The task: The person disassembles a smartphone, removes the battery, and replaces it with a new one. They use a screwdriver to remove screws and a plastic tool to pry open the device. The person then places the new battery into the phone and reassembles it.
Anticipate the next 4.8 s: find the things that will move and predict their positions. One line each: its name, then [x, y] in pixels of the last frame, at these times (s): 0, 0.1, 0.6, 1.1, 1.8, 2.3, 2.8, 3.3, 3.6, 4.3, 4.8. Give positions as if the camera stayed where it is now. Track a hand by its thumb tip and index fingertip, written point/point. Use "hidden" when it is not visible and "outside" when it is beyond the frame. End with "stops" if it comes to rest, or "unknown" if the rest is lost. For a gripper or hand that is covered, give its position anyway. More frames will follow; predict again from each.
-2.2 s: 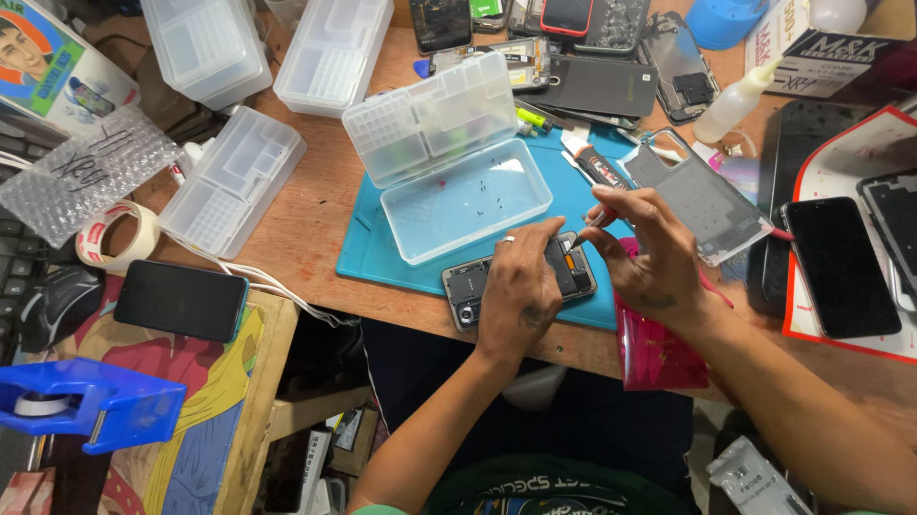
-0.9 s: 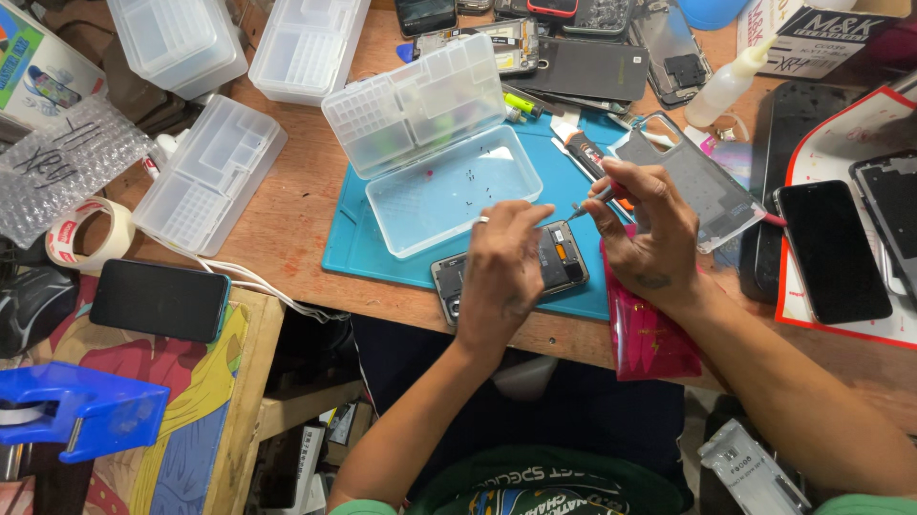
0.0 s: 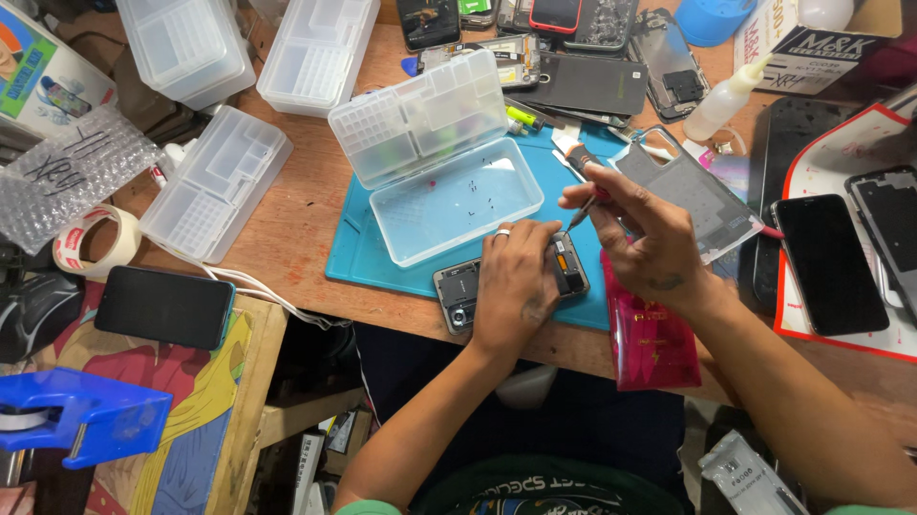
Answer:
red-handled precision screwdriver: [587, 206] [586, 210] [588, 209] [601, 205] [596, 217] [590, 238] [588, 235] [591, 225] [591, 224] [603, 222] [594, 240]
left hand: [550, 249]/[558, 224] [555, 245]/[560, 226] [551, 240]/[559, 228] [551, 241]/[556, 220] [479, 199]/[479, 176] [543, 255]/[561, 230] [541, 261]/[559, 231] [537, 259]/[557, 229] [536, 259]/[558, 227] [564, 258]/[558, 237] [482, 195]/[483, 191]
right hand: [589, 212]/[590, 169] [572, 233]/[583, 183] [591, 213]/[594, 172] [605, 204]/[613, 164] [591, 220]/[601, 181] [583, 241]/[582, 214] [574, 256]/[577, 215] [584, 238]/[590, 196] [580, 242]/[594, 194] [600, 230]/[620, 183] [589, 245]/[602, 206]

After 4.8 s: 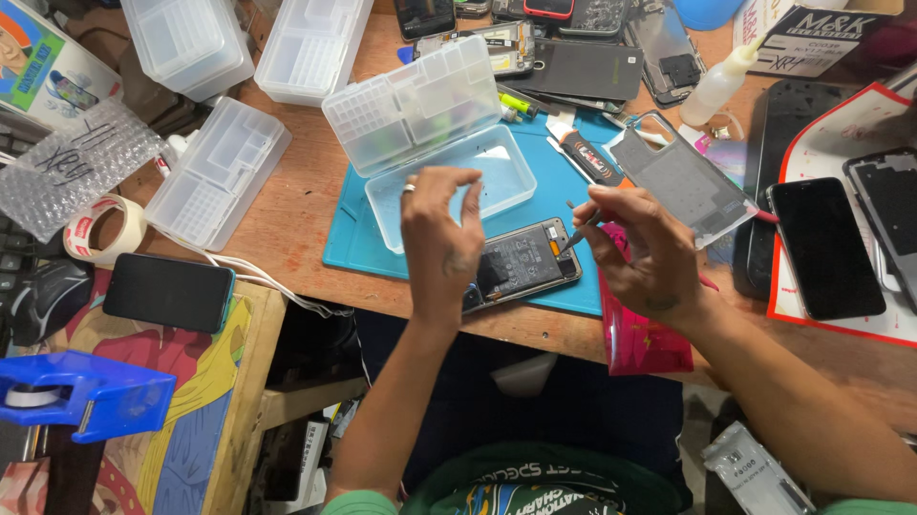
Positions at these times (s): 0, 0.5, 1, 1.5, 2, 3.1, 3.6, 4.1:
left hand: [477, 182]/[478, 178] [501, 214]/[512, 193] [531, 238]/[554, 219] [529, 244]/[551, 218] [532, 239]/[551, 220] [520, 265]/[545, 238] [520, 261]/[547, 236] [555, 251]/[551, 247]
right hand: [583, 231]/[595, 191] [563, 252]/[575, 208] [574, 245]/[567, 211] [568, 245]/[576, 206] [570, 261]/[578, 198] [574, 239]/[579, 196] [577, 235]/[579, 194] [606, 218]/[619, 176]

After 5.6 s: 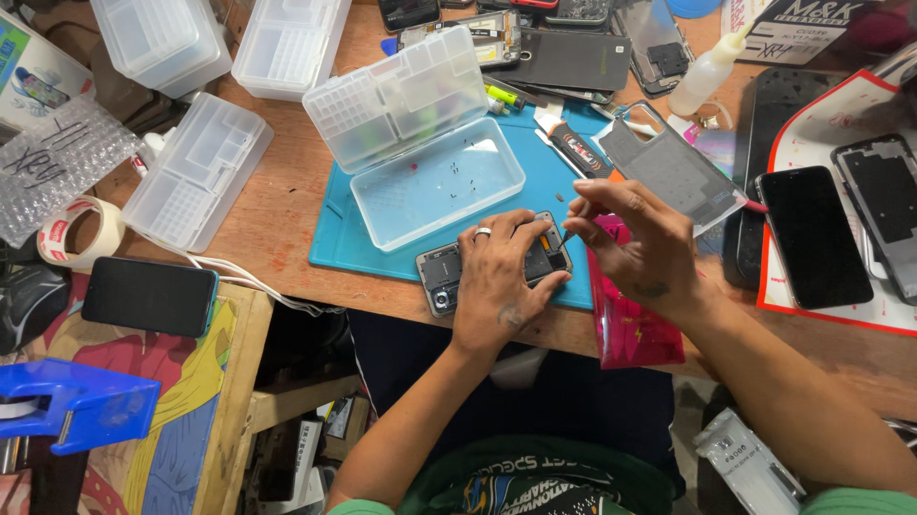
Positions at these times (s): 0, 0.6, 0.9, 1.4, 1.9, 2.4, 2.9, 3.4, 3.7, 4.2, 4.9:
red-handled precision screwdriver: [579, 223] [574, 232] [575, 229] [568, 234] [577, 220] [603, 209] [578, 235] [582, 238] [581, 247] [576, 244] [572, 238]
left hand: [568, 283]/[547, 226] [568, 281]/[546, 227] [570, 282]/[546, 229] [570, 282]/[544, 224] [565, 282]/[543, 228] [545, 247]/[544, 240] [440, 172]/[436, 151] [523, 243]/[535, 225] [523, 247]/[536, 231] [524, 258]/[551, 227] [527, 259]/[551, 227]
right hand: [566, 226]/[579, 182] [560, 244]/[565, 206] [564, 245]/[569, 201] [568, 236]/[560, 195] [567, 231]/[574, 176] [592, 219]/[625, 159] [558, 253]/[558, 205] [559, 248]/[574, 202] [549, 262]/[569, 216] [570, 258]/[556, 219] [569, 247]/[562, 201]

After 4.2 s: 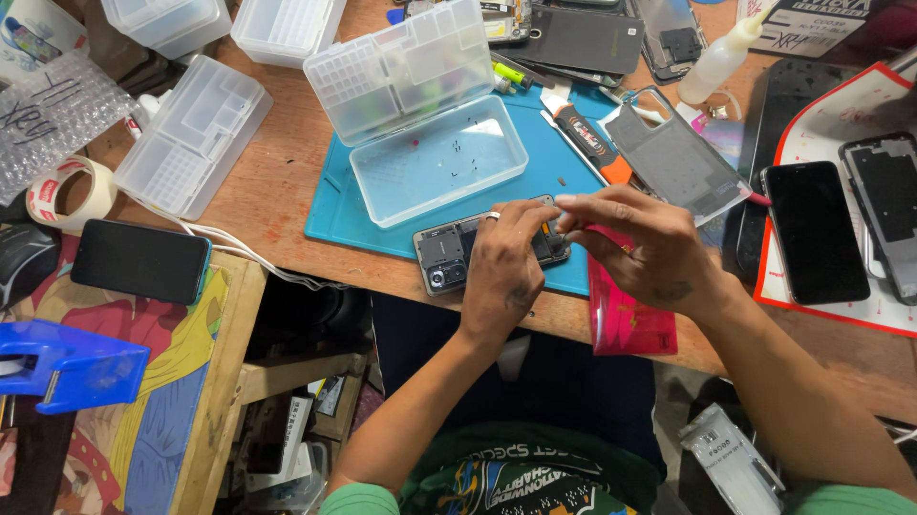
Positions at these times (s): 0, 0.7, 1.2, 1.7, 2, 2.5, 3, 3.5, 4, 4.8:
red-handled precision screwdriver: [577, 227] [574, 222] [578, 226] [584, 219] [578, 220] [580, 221] [579, 221] [585, 221] [596, 209] [595, 212]
left hand: [524, 242]/[553, 211] [527, 243]/[553, 211] [526, 243]/[552, 214] [522, 242]/[552, 212] [517, 249]/[551, 215] [518, 252]/[551, 215] [518, 249]/[546, 221] [516, 248]/[546, 223] [556, 249]/[552, 245] [520, 229]/[542, 203]
right hand: [571, 242]/[559, 201] [571, 231]/[566, 183] [564, 242]/[556, 199] [581, 230]/[580, 174] [572, 237]/[567, 187] [568, 240]/[566, 189] [570, 237]/[566, 185] [570, 240]/[569, 184] [590, 221]/[606, 160] [579, 219]/[585, 168]

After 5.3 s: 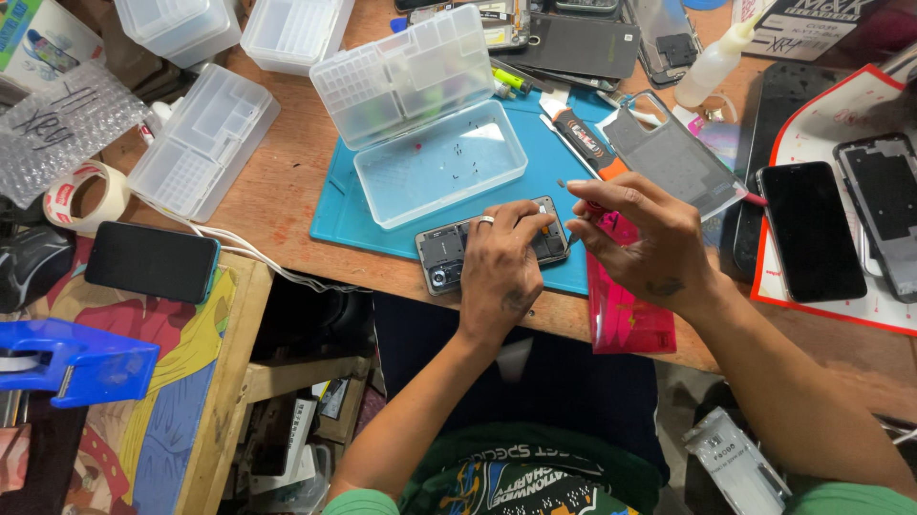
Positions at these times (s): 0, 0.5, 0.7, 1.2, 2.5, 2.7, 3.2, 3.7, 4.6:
red-handled precision screwdriver: [586, 222] [580, 229] [581, 225] [577, 224] [586, 218] [590, 213] [621, 183] [594, 188] [578, 174]
left hand: [523, 247]/[548, 219] [521, 248]/[546, 220] [521, 249]/[546, 221] [519, 249]/[544, 221] [519, 250]/[544, 220] [527, 247]/[549, 223] [533, 223]/[532, 218] [437, 141]/[442, 122] [462, 307]/[426, 234]
right hand: [570, 228]/[573, 182] [571, 250]/[560, 204] [568, 249]/[563, 202] [574, 239]/[562, 186] [571, 230]/[572, 182] [579, 228]/[583, 175] [622, 184]/[653, 125] [592, 194]/[588, 180] [529, 292]/[510, 208]

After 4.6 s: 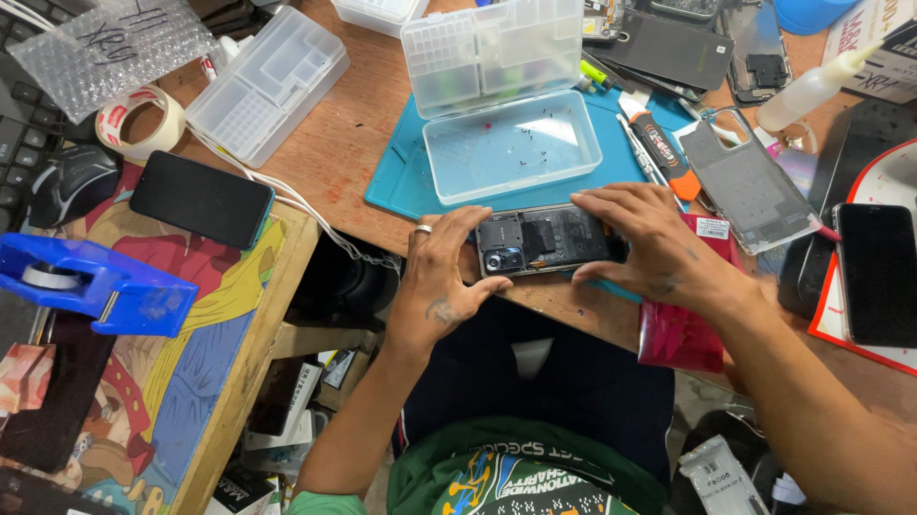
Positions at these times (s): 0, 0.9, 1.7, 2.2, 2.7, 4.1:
smartphone with back cover removed: [549, 239] [596, 210] [606, 238] [599, 242] [603, 230] [615, 229]
left hand: [509, 290]/[485, 209] [536, 218]/[487, 149] [570, 208]/[571, 192] [568, 203]/[566, 195] [560, 205]/[564, 203] [567, 197]/[565, 171]
right hand: [579, 284]/[575, 196] [664, 235]/[588, 213] [598, 277]/[589, 194] [590, 281]/[589, 195] [579, 292]/[614, 174] [588, 289]/[614, 171]

